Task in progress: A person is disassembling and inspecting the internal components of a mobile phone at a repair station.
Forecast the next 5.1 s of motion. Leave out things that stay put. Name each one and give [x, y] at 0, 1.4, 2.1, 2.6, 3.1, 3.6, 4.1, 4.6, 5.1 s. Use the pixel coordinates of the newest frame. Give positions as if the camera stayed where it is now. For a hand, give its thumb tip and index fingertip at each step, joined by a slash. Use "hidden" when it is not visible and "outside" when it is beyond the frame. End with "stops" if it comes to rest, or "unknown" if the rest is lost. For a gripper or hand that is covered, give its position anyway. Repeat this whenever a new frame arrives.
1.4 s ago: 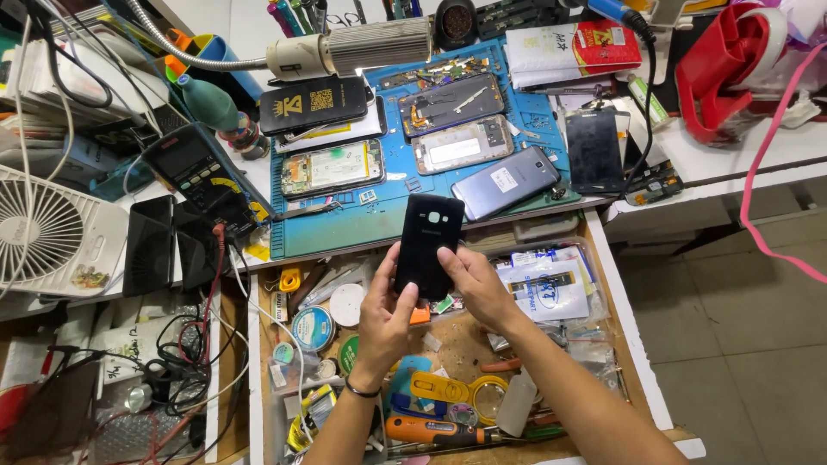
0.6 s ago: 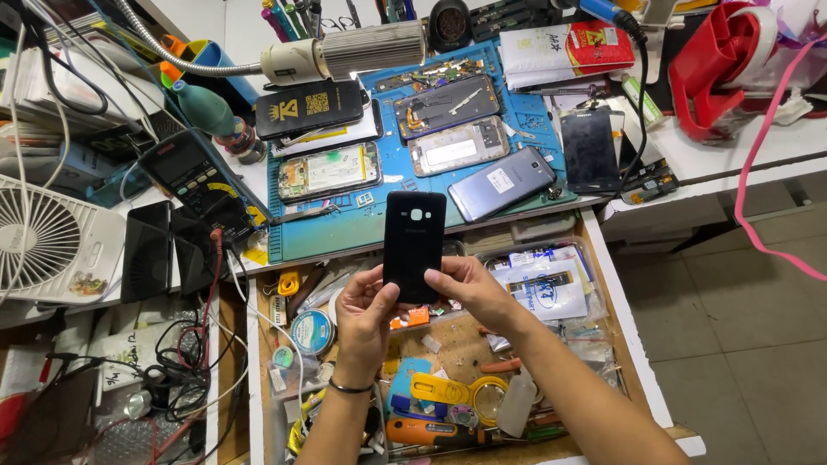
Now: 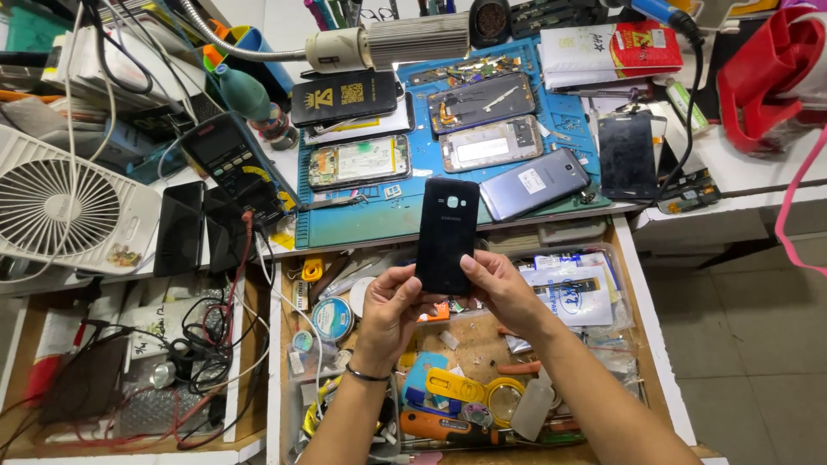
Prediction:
black phone back cover: [447, 236] [429, 237] [459, 240] [676, 215] outside hidden hidden hidden hidden
blue-grey smartphone with black screen: [534, 185] [534, 185] [534, 185] [534, 185] [534, 185] [534, 185] [552, 175] [454, 230] [427, 268]
left hand: [415, 285]/[418, 268] [434, 275]/[431, 243] [433, 271]/[439, 280] [621, 245]/[629, 234] outside [615, 150]/[611, 145] [546, 211]/[529, 154] [422, 212]/[475, 205] [428, 265]/[455, 271]
right hand: [461, 258]/[457, 277] [466, 249]/[452, 284] [494, 230]/[467, 277] [520, 219]/[474, 246] [527, 224]/[484, 252] [522, 217]/[483, 245] [535, 220]/[509, 239] [504, 228]/[468, 228] [470, 232]/[442, 263]

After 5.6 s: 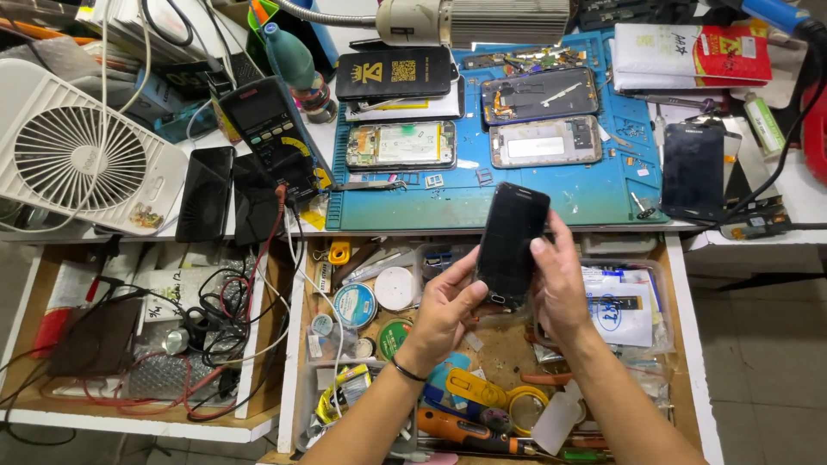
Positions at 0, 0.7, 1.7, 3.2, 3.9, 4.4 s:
blue-grey smartphone with black screen: [510, 244] [523, 250] [530, 255] [549, 262] [506, 262] [518, 273]
left hand: [488, 284]/[488, 244] [511, 319]/[509, 266] [515, 323]/[517, 280] [528, 336]/[525, 294] [501, 295]/[501, 304] [488, 281]/[498, 315]
right hand: [535, 244]/[544, 208] [508, 264]/[531, 212] [520, 265]/[532, 216] [561, 249]/[530, 258] [511, 259]/[519, 218] [533, 251]/[484, 232]

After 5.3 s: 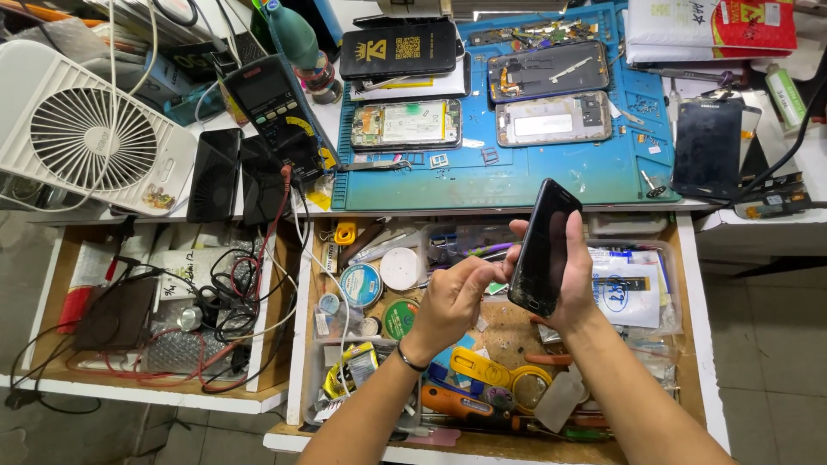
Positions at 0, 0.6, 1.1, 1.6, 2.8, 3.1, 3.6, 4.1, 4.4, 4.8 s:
blue-grey smartphone with black screen: [544, 247] [545, 252] [550, 246] [582, 215] [587, 245] [563, 239] [539, 239] [531, 260] [541, 241] [538, 240]
black-handled pry tool: [474, 265] [474, 265] [474, 265] [474, 265] [448, 227] [431, 222] [430, 235] [487, 288] [484, 295] [425, 239]
flat metal pry blade with red and white label: hidden hidden hidden hidden [455, 208] [407, 204] [387, 229] hidden hidden hidden
left hand: [489, 267]/[504, 286] [511, 300]/[519, 304] [487, 272]/[509, 268] [433, 250]/[456, 255] [448, 240]/[449, 233] [442, 236]/[444, 227] [451, 245]/[439, 231] [492, 313]/[494, 307] [479, 308]/[496, 298] [442, 247]/[437, 231]
right hand: [582, 217]/[511, 220] [573, 223]/[521, 247] [579, 216]/[532, 233] [578, 211]/[568, 200] [608, 234]/[570, 241] [575, 228]/[548, 235] [527, 217]/[527, 233] [521, 256]/[498, 250] [541, 227]/[515, 240] [526, 230]/[510, 201]

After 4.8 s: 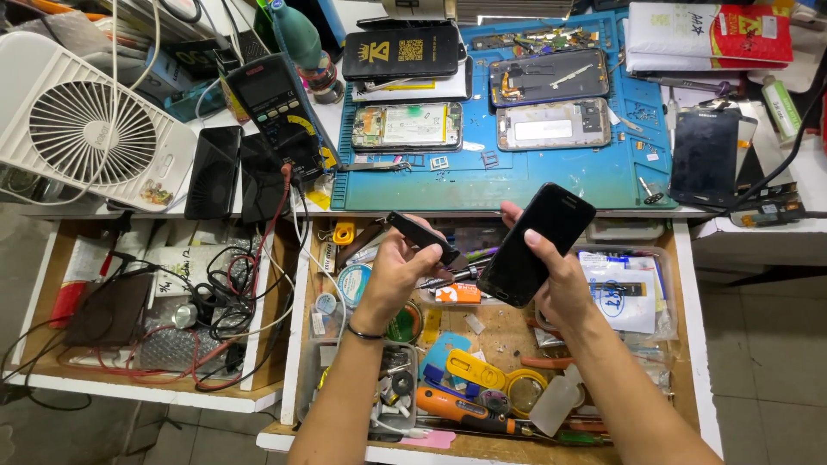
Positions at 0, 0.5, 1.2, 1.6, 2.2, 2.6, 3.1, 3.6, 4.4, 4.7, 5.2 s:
blue-grey smartphone with black screen: [536, 244] [542, 238] [547, 241] [535, 251] [531, 253] [515, 262] [530, 254] [536, 248] [538, 225] [528, 233] [528, 233]
black-handled pry tool: [424, 240] [465, 247] [474, 260] [474, 260] [474, 260] [474, 260] [474, 260] [474, 260] [474, 260] hidden hidden
flat metal pry blade with red and white label: hidden hidden [413, 230] [438, 225] [464, 249] [461, 246] [478, 265] [417, 244] [413, 254] [424, 265] [428, 273]
left hand: [440, 249]/[436, 233] [467, 276]/[458, 225] [440, 238]/[447, 239] [461, 244]/[463, 273] [467, 252]/[461, 276] [457, 238]/[468, 246] [484, 281]/[464, 282] [436, 246]/[433, 226] [438, 252]/[436, 242] [456, 256]/[454, 242] [462, 258]/[461, 247]
right hand: [525, 233]/[509, 205] [535, 222]/[524, 223] [549, 226]/[518, 220] [531, 243]/[514, 240] [525, 239]/[504, 245] [505, 252]/[486, 254] [521, 238]/[506, 235] [527, 239]/[506, 231] [523, 240]/[511, 221] [512, 250]/[502, 227] [509, 248]/[501, 228]

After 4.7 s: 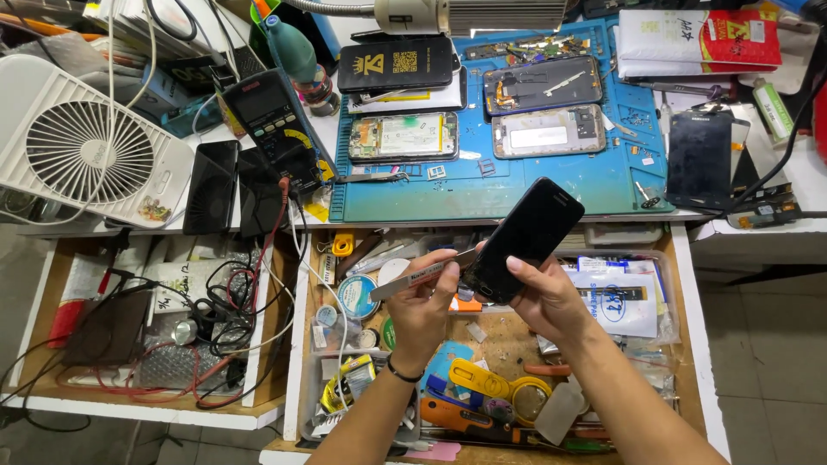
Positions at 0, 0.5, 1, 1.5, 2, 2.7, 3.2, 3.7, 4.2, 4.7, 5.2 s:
blue-grey smartphone with black screen: [523, 240] [523, 241] [523, 241] [524, 240] [521, 240] [541, 225] [531, 232] [536, 228] [533, 225] [543, 223] [543, 224]
flat metal pry blade with red and white label: [421, 275] [425, 283] [423, 283] [426, 285] [444, 300] [456, 266] [451, 272] [449, 281] [453, 270] stops
left hand: [453, 265]/[450, 252] [459, 267]/[458, 256] [454, 268]/[453, 257] [458, 269]/[457, 258] [468, 268]/[467, 268] [480, 252]/[485, 243] [475, 251]/[477, 245] [478, 258]/[477, 248] [478, 256]/[473, 235] [483, 256]/[480, 244] [486, 255]/[483, 245]
right hand: [508, 258]/[498, 235] [506, 256]/[496, 236] [506, 255]/[499, 238] [503, 256]/[495, 237] [493, 259]/[493, 235] [524, 238]/[511, 222] [508, 243]/[499, 232] [517, 245]/[508, 223] [518, 240]/[509, 219] [525, 238]/[517, 227] [523, 239]/[515, 228]

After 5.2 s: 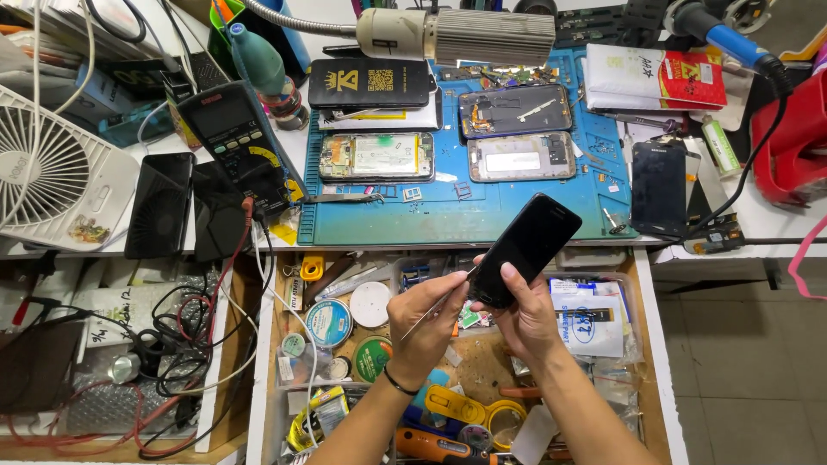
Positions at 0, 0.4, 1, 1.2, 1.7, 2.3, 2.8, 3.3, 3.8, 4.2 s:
blue-grey smartphone with black screen: [523, 251] [524, 254] [504, 253] [504, 252] [505, 258] [515, 261] [503, 253] stops
flat metal pry blade with red and white label: [435, 306] [443, 317] [428, 290] [432, 292] [436, 308] [435, 290] [423, 288] stops
left hand: [469, 285]/[467, 274] [467, 285]/[471, 279] [459, 272]/[458, 261] [461, 273]/[460, 262] [460, 280]/[460, 280] [467, 276]/[468, 268] [454, 273]/[454, 261] stops
right hand: [503, 266]/[495, 255] [493, 267]/[491, 258] [487, 261]/[480, 263] [485, 262]/[481, 263] [489, 265]/[488, 267] [496, 269]/[489, 271] [488, 264]/[482, 267] [484, 263]/[477, 264] [486, 267]/[480, 265] [488, 268]/[481, 271]

